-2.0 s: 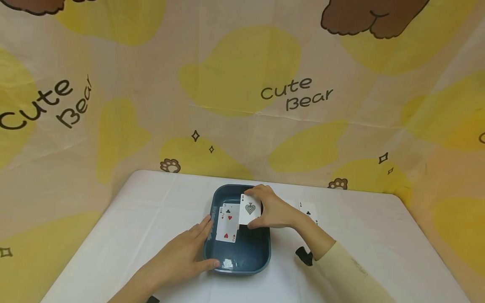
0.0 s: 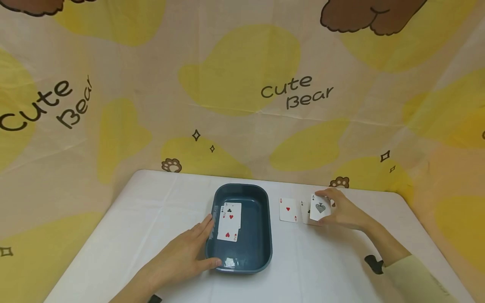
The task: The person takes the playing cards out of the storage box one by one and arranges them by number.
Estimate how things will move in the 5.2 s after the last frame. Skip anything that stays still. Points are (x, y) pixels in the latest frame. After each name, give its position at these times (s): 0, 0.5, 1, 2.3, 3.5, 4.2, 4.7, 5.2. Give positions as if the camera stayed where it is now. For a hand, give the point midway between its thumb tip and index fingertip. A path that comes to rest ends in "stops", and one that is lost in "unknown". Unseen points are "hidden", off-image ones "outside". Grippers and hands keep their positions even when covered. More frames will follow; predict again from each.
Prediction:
ace of spades playing card: (321, 207) (328, 211) (332, 214) stops
right hand: (314, 208) (322, 213) (325, 217) (324, 215) (308, 196) (280, 202) (257, 210) (239, 214)

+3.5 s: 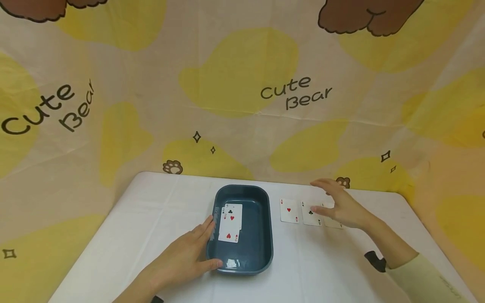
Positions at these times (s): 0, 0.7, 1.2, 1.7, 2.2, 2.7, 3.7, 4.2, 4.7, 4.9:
right hand: (308, 196) (280, 202) (258, 211) (240, 214) (224, 218) (223, 222) (226, 228) (225, 228) stops

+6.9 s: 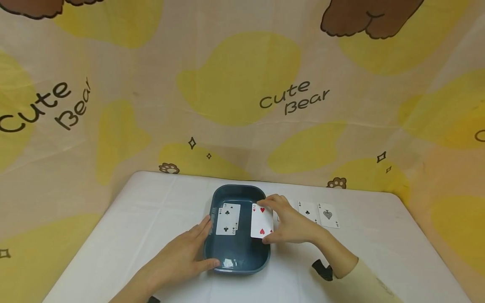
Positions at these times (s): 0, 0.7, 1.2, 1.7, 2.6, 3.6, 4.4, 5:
two of hearts playing card: (262, 221) (281, 225) (289, 232) (291, 237) (289, 238) (288, 239) (286, 232) (286, 232)
right hand: (257, 222) (275, 227) (283, 234) (284, 239) (285, 242) (287, 237) (285, 219) (268, 212)

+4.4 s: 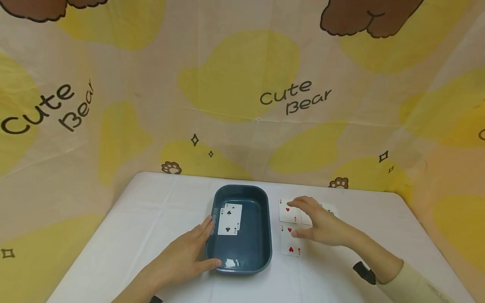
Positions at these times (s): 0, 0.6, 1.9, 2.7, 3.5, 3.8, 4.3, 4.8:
right hand: (287, 219) (270, 213) (230, 218) (222, 219) stops

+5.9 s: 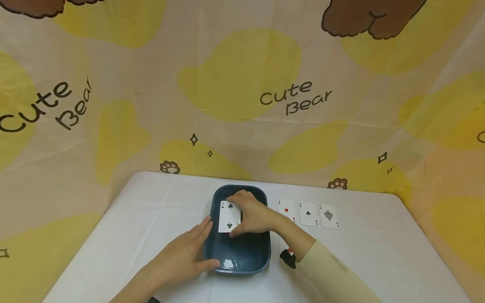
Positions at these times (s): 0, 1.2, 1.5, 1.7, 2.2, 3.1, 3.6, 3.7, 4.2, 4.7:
two of clubs playing card: (230, 216) (277, 222) (292, 223) (301, 224) (313, 232) (314, 242) stops
right hand: (225, 218) (272, 224) (288, 225) (297, 226) (308, 233) (309, 244) (309, 246) (309, 246) (310, 235) (296, 221)

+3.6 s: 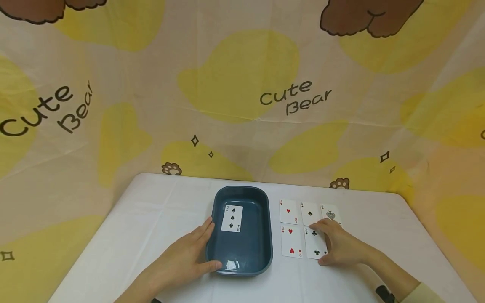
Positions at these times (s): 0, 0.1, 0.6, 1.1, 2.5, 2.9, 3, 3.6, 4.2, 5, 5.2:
right hand: (311, 246) (311, 246) (312, 235) (297, 221) (230, 209) (225, 212) (226, 214) (228, 219) (226, 219) (228, 217) (230, 215)

